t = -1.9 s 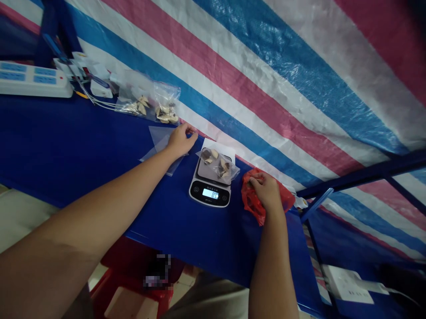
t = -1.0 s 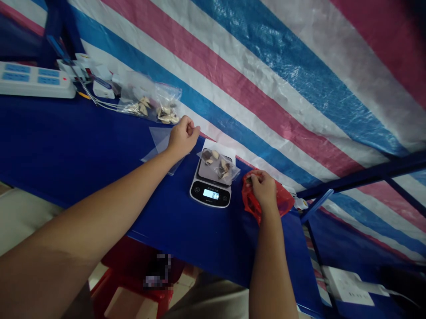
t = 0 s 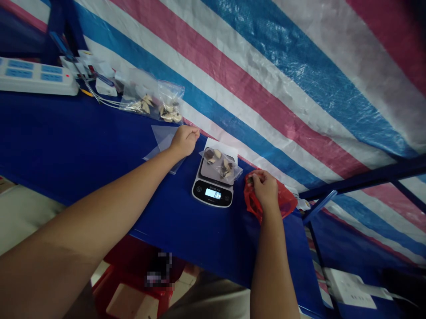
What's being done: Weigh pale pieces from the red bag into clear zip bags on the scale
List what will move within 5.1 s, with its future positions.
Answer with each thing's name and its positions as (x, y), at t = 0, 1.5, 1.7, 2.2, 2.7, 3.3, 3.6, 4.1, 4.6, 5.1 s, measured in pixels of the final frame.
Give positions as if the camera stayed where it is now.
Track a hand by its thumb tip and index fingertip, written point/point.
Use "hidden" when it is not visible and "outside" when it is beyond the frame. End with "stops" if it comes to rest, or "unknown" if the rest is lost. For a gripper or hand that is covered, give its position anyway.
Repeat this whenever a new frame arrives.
left hand: (194, 138)/(194, 142) (197, 127)/(196, 142) (197, 126)/(196, 142) (205, 129)/(202, 119) (204, 128)/(203, 119) (195, 137)/(195, 143) stops

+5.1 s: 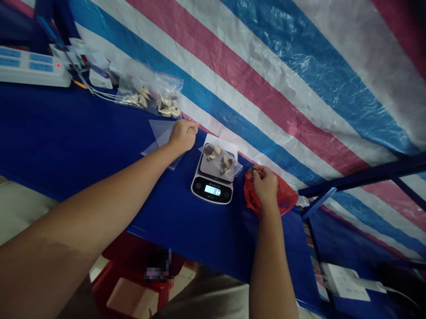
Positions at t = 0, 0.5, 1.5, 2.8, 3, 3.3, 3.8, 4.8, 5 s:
left hand: (193, 132)/(192, 136) (194, 131)/(193, 136) (202, 121)/(205, 130) (205, 128)/(206, 124) (204, 129)/(206, 127) (204, 129)/(206, 131) (205, 127)/(206, 121) (206, 129)/(206, 126) (206, 130)/(206, 128)

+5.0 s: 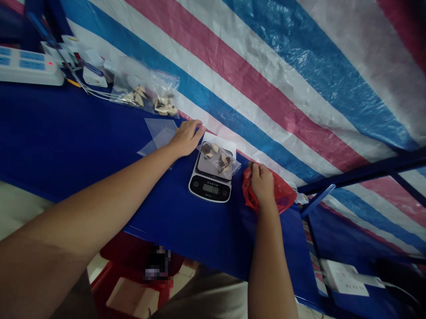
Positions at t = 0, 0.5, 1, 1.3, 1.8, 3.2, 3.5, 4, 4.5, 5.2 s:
small dark-edged pale piece: (251, 165) (251, 165) (251, 164) (251, 164) (251, 163) (251, 164) (251, 164) (251, 164) (250, 167) (243, 172)
right hand: (255, 164)/(249, 172) (254, 164)/(248, 169) (254, 163)/(249, 168) (255, 163)/(249, 167) (255, 163)/(249, 169) (255, 163)/(249, 171) (255, 163)/(250, 172) (255, 163)/(250, 172) (253, 166)/(249, 170) (245, 168)/(248, 175)

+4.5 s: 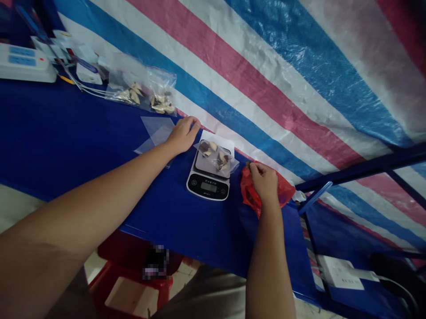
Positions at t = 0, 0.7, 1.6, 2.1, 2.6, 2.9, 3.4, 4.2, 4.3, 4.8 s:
clear zip bag with pale pieces: (216, 156) (216, 156) (216, 156) (216, 156) (225, 141) (223, 150) (227, 146) (220, 138) stops
small dark-edged pale piece: (248, 165) (241, 170) (243, 172) (240, 162) (255, 124) (252, 141) (237, 131) (264, 168) stops
left hand: (198, 123)/(199, 126) (201, 125)/(202, 126) (208, 129)/(210, 129) (205, 128)/(209, 127) (193, 119)/(197, 118) (193, 118)/(196, 118) (237, 163)/(243, 120) (226, 146)/(230, 121) stops
right hand: (251, 164)/(246, 168) (242, 166)/(246, 173) (249, 175)/(247, 171) (240, 160)/(234, 156) (249, 123)/(243, 127) (252, 139)/(247, 138) (238, 132)/(231, 131) (265, 166)/(263, 164) (266, 167)/(263, 165) (263, 168)/(259, 165)

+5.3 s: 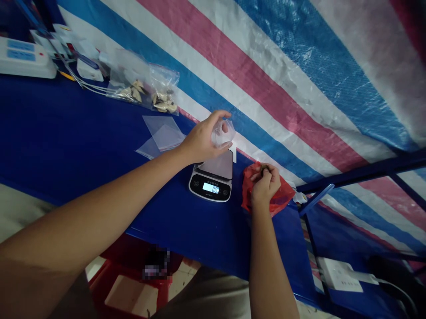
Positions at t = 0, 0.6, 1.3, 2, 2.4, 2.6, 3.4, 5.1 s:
clear zip bag with pale pieces: (222, 136) (221, 144) (219, 154) (219, 158) stops
small dark-edged pale piece: (264, 169) (255, 163) (253, 163) (253, 164) (250, 165) (250, 165) (250, 165) (225, 167)
left hand: (229, 146)/(233, 118) (240, 150)/(240, 119) (247, 160)/(249, 132) (218, 118)/(216, 114) (207, 120)/(202, 102) (201, 112)/(204, 120) (199, 119)/(195, 136) (199, 119)/(190, 122)
right hand: (265, 169)/(261, 167) (258, 163)/(257, 163) (256, 162)/(262, 165) (256, 165)/(258, 167) (253, 167)/(254, 168) (253, 167)/(253, 168) (252, 166)/(253, 168) (249, 169)/(257, 181)

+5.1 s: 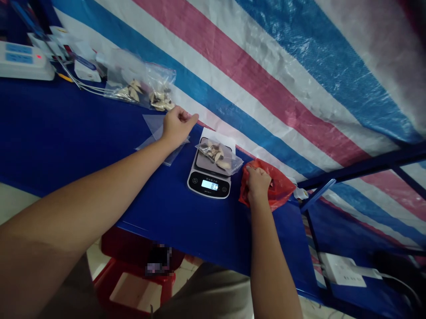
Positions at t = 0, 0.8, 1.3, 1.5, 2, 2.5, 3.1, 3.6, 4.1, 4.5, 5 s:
left hand: (197, 117)/(188, 120) (198, 123)/(185, 130) (199, 124)/(184, 130) (196, 128)/(183, 128) (196, 126)/(185, 129) (193, 128)/(189, 126) (195, 131)/(195, 127) stops

